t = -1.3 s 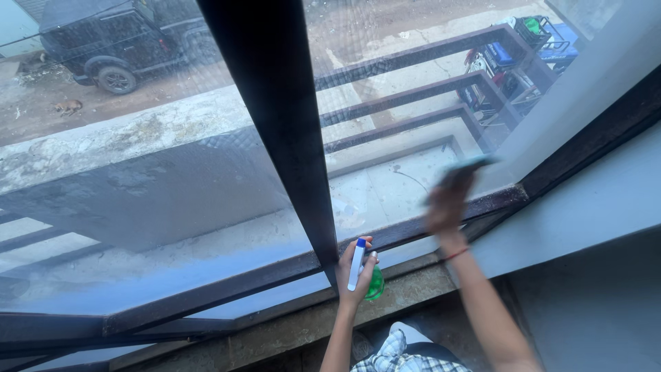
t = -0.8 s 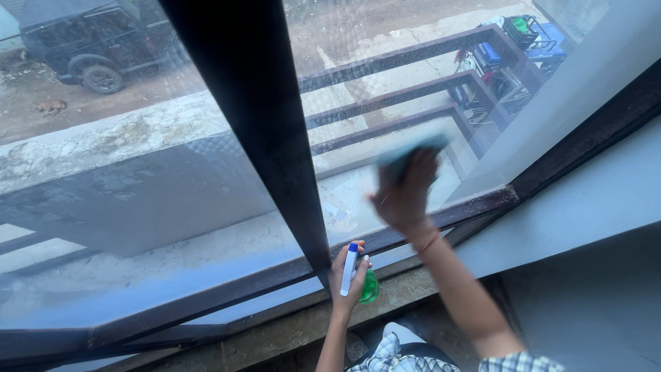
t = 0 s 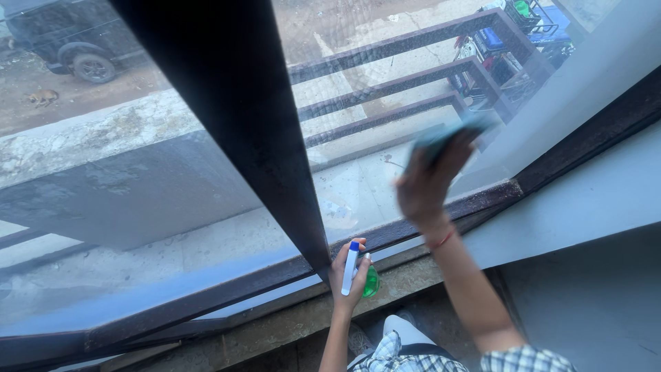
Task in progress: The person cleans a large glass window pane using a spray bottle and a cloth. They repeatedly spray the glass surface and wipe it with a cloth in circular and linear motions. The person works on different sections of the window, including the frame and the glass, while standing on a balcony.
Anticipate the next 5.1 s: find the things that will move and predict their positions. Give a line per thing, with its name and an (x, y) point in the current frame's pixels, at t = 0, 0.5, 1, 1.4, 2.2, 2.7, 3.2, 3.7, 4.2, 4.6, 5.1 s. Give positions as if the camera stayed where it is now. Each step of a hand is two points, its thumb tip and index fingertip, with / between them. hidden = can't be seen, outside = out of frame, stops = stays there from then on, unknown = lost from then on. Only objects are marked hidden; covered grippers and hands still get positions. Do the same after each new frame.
teal cleaning cloth: (452, 137) (463, 187) (464, 184) (461, 185) (460, 186) (441, 188) (588, 35) (529, 144) (457, 190) (444, 199) (495, 175)
right hand: (404, 177)/(424, 148) (439, 202)/(468, 182) (438, 201)/(469, 182) (436, 201)/(467, 181) (435, 203)/(466, 183) (421, 214)/(437, 180) (527, 106)/(563, 50) (507, 158)/(550, 134) (477, 191)/(485, 175) (472, 197)/(475, 178) (518, 170)/(527, 155)

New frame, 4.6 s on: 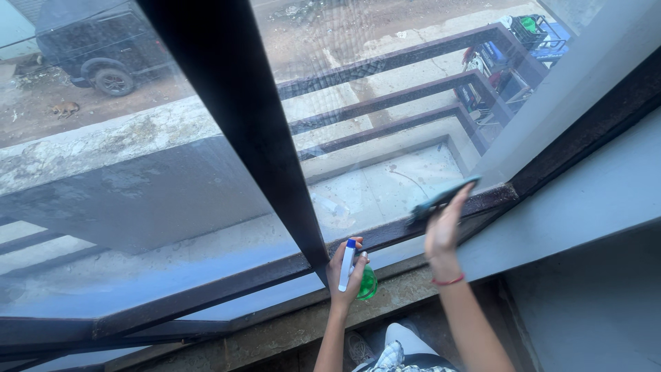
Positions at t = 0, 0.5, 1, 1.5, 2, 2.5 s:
teal cleaning cloth: (442, 200) (492, 178) (432, 183) (534, 114) (502, 178) (425, 204)
right hand: (468, 197)/(473, 181) (514, 172)/(524, 160) (429, 201)/(445, 166) (498, 147)/(541, 113) (487, 180)/(519, 167) (408, 224)/(428, 194)

